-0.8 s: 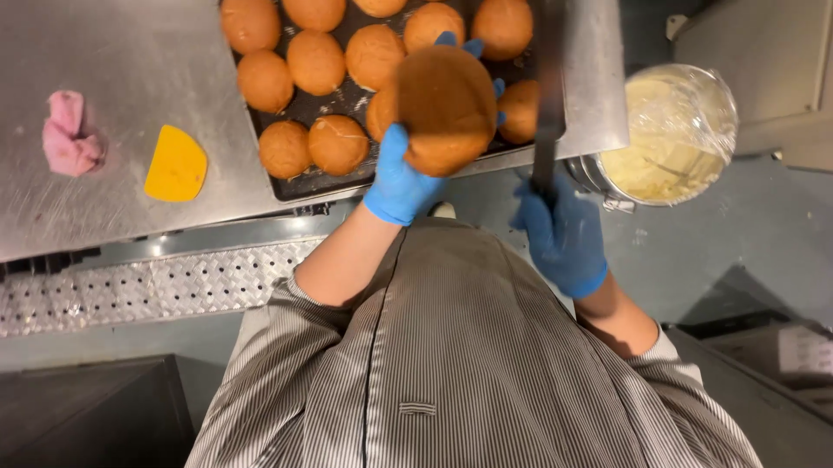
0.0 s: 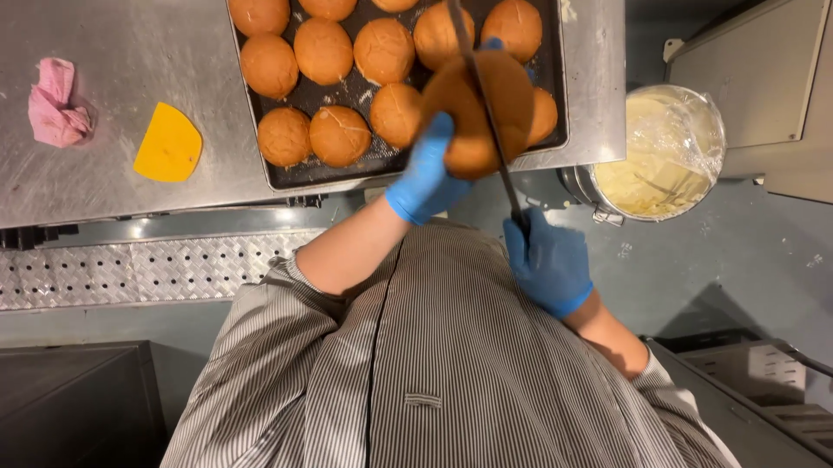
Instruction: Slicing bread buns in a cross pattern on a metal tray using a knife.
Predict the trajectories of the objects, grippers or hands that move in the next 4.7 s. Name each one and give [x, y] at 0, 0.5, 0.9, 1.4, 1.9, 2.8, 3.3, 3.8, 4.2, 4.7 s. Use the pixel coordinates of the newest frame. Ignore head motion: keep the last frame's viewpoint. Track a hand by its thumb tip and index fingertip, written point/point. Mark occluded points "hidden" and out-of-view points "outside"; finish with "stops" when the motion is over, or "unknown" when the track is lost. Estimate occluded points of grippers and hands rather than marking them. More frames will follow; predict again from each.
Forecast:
long bread knife with black handle: [491, 124] [502, 130] [490, 132] [502, 129] [503, 126] [512, 128] [488, 133] [506, 134] [495, 143] [539, 113]
round golden bread bun: [478, 113] [494, 117] [473, 109] [483, 114] [494, 116] [450, 106] [458, 85] [499, 106] [477, 75] [464, 60]
left hand: [437, 119]/[466, 103] [444, 129]/[489, 120] [404, 78]/[477, 66] [431, 102]/[477, 89] [441, 104]/[487, 90] [378, 77]/[453, 45] [402, 82]/[464, 53] [436, 91]/[475, 86] [492, 124]/[421, 60] [438, 57]/[430, 30]
right hand: [506, 227]/[516, 224] [509, 216]/[518, 214] [524, 222]/[534, 220] [520, 222]/[531, 224] [517, 217]/[527, 220] [535, 236]/[535, 228] [507, 239]/[516, 233] [506, 233]/[518, 223] [504, 228]/[514, 222] [553, 200]/[552, 207]

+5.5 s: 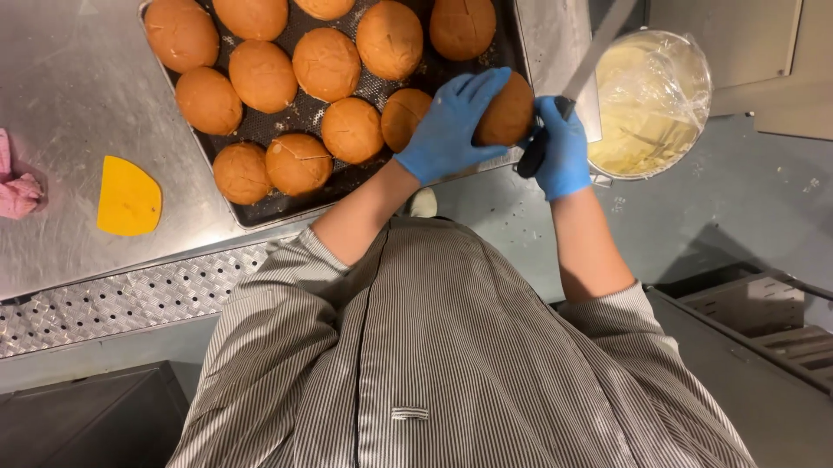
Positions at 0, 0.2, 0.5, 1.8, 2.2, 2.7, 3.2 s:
long bread knife with black handle: [582, 75] [560, 93] [439, 129] [433, 161] [456, 166] [432, 172] [437, 168]
round golden bread bun: [502, 108] [474, 128] [386, 131] [411, 162] [404, 152] [397, 153] [415, 165]
left hand: [497, 153]/[499, 70] [490, 180]/[461, 67] [321, 132]/[389, 90] [330, 163]/[392, 134] [331, 137]/[399, 108] [342, 143]/[398, 114] [346, 156]/[404, 119]
right hand: [543, 102]/[535, 102] [528, 131]/[511, 123] [483, 221]/[481, 214] [493, 260]/[492, 260] [502, 270]/[510, 265] [492, 270]/[503, 266] [487, 260]/[495, 254]

